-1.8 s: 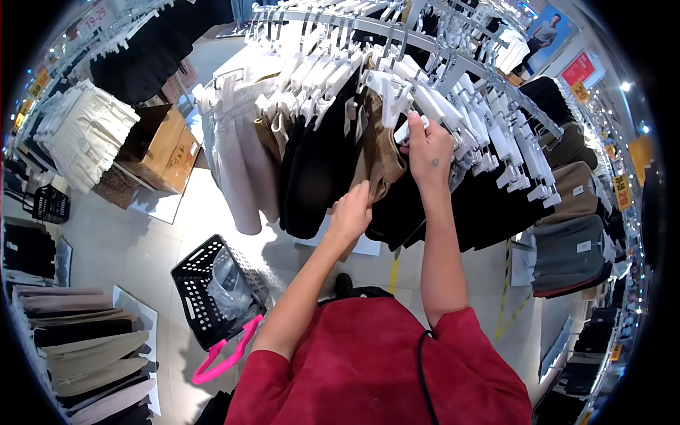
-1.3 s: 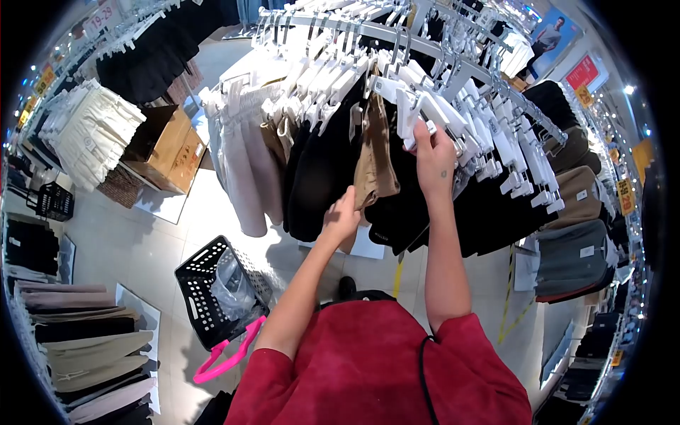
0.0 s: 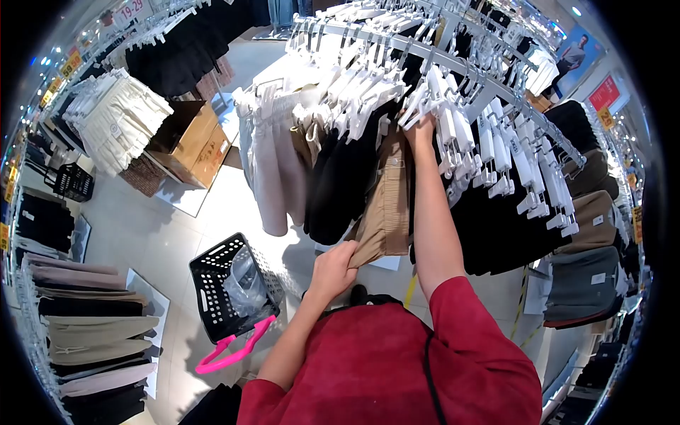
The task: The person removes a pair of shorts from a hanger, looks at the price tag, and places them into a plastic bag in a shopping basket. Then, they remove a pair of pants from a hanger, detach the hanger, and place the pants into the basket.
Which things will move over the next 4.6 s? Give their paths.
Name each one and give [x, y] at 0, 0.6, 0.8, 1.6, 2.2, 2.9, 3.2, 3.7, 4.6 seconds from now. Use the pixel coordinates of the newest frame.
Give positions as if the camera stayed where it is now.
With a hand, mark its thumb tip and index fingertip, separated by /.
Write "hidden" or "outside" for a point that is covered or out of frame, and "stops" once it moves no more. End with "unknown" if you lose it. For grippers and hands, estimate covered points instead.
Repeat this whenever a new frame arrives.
tan shorts with tags: [387, 202] [385, 215] [384, 213] [362, 274] [344, 270] [311, 231] [277, 216] [272, 230] [276, 277]
white clip hanger: [422, 96] [430, 91] [431, 89] [441, 104] [435, 111] [435, 111] hidden hidden hidden
left hand: [355, 263]/[357, 245] [366, 279]/[368, 263] [361, 279]/[363, 262] [364, 284]/[365, 273] [366, 326]/[362, 308] [232, 245]/[228, 228] [160, 218]/[149, 205] [135, 218]/[111, 200] unknown
right hand: [404, 108]/[411, 104] [399, 102]/[407, 109] [401, 104]/[406, 111] [394, 113]/[411, 112] [356, 264]/[355, 261] [372, 151]/[369, 144] [352, 120]/[346, 116] [354, 121]/[357, 113] [489, 109]/[454, 38]

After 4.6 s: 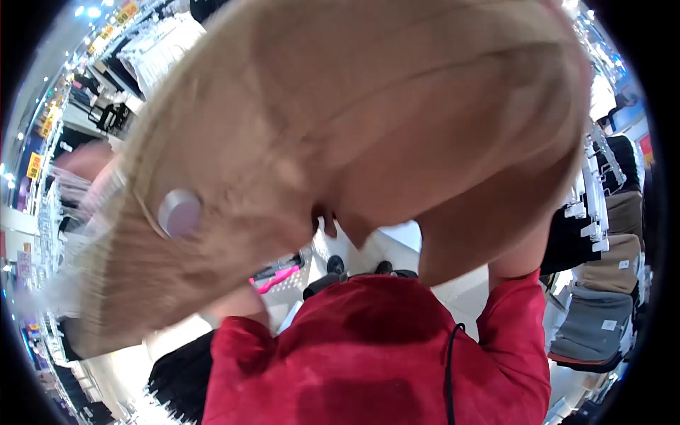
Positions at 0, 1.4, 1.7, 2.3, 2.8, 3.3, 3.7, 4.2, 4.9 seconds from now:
tan shorts with tags: [329, 149] [285, 236] [292, 250] [321, 242] [306, 233] [299, 226] [323, 256] [342, 194] [297, 163]
right hand: [513, 12]/outside [417, 215]/[378, 216] [373, 238]/[357, 248] [377, 172]/[375, 167] [346, 191]/[354, 157] [342, 181]/[340, 149] [337, 224]/[335, 224] [375, 96]/[365, 105] [296, 94]/[278, 97]

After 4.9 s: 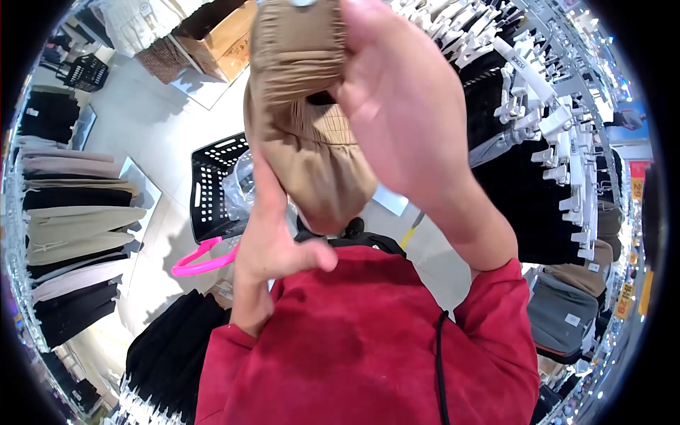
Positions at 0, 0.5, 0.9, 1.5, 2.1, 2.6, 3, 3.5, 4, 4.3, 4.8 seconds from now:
tan shorts with tags: [310, 122] [288, 164] [320, 178] [369, 147] [348, 143] [339, 119] [317, 161] [311, 152] [258, 187] [272, 196] [283, 180]
left hand: [341, 253]/[256, 118] [204, 137]/[227, 108] [253, 157]/[229, 121] [367, 242]/[365, 192] [268, 154]/[271, 143] [228, 112]/[214, 122] [185, 115]/[182, 126] [129, 148]/[169, 146] [156, 108]/[176, 97] [151, 125]/[168, 123] [180, 130]/[176, 127]
right hand: [338, 10]/[292, 17] [343, 123]/[350, 60] [382, 152]/[374, 162] [398, 122]/[384, 116] [423, 69]/[412, 70] [445, 68]/[432, 77] [415, 133]/[420, 92] [459, 114]/[446, 104] [319, 199]/[294, 197] [354, 191]/[343, 191] [376, 183]/[379, 163]

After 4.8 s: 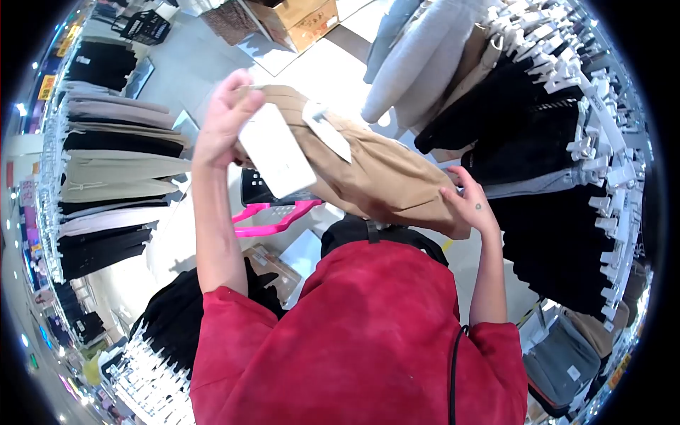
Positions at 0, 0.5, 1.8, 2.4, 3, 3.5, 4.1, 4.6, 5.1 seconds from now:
tan shorts with tags: [356, 165] [354, 182] [429, 172] [432, 166] [403, 171] [400, 167] [423, 178] [452, 190] [445, 213]
left hand: [258, 93]/[253, 89] [385, 169]/[386, 114] [365, 161]/[363, 134] [336, 145]/[340, 144] [288, 159]/[282, 161] [272, 147]/[270, 150] [309, 160]/[311, 139] [399, 128]/[408, 117] [421, 137]/[420, 138]
right hand: [443, 187]/[448, 167] [392, 139]/[394, 137] [535, 91]/[525, 90] [575, 119]/[568, 113] [589, 127]/[586, 121] [591, 128]/[587, 124] [519, 124]/[514, 121] [503, 176]/[510, 170] [494, 200]/[492, 199]

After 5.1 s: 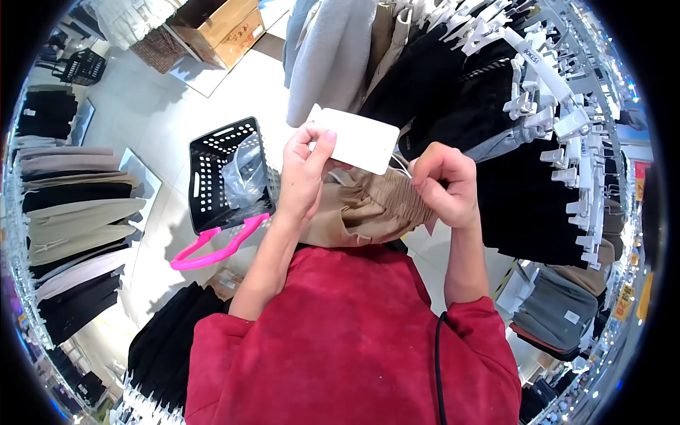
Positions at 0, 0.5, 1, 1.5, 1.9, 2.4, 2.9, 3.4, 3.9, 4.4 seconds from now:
tan shorts with tags: [370, 207] [388, 156] [392, 155] [399, 155] [394, 155] [397, 159] [397, 158] [394, 157] [390, 173] [377, 156]
left hand: [330, 135]/[332, 135] [369, 217]/[370, 191] [390, 234]/[391, 217] [390, 237]/[391, 217] [386, 230]/[393, 209] [382, 231]/[393, 212] [379, 231]/[392, 211] [370, 220]/[387, 216] [350, 200]/[359, 230] [369, 216]/[373, 209]
right hand: [422, 181]/[418, 182] [436, 121]/[438, 115] [435, 110]/[435, 105] [434, 109]/[434, 105] [436, 113]/[435, 108] [437, 116]/[435, 113] [436, 116]/[434, 110] [434, 118]/[433, 112] [412, 129]/[411, 125] [425, 123]/[423, 118]

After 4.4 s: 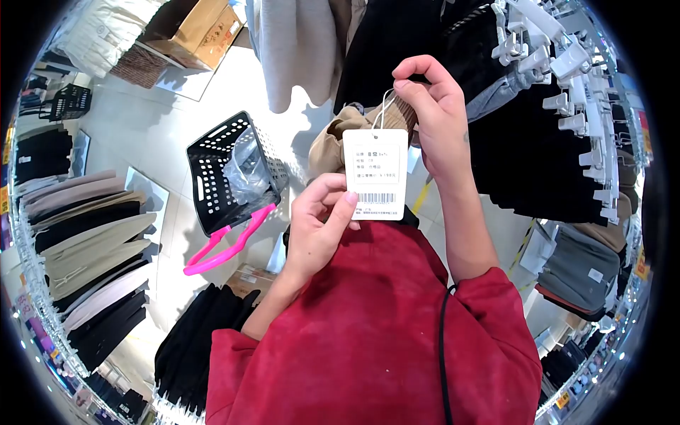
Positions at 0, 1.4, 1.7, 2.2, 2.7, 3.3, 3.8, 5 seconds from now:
tan shorts with tags: [351, 127] [359, 129] [360, 129] [363, 152] [348, 158] [352, 155] [354, 155] [357, 159]
left hand: [354, 194]/[359, 185] [357, 199]/[364, 190] [356, 198]/[358, 189] [377, 163]/[366, 125] [339, 149]/[352, 128] [356, 154]/[367, 133] [359, 157]/[368, 133] [369, 168]/[363, 140]
right hand: [398, 81]/[395, 76] [399, 80]/[396, 74] [398, 81]/[395, 76] [360, 110]/[355, 92] [402, 177]/[410, 134] [398, 144]/[405, 138] [396, 148]/[407, 149] [405, 161]/[398, 144]

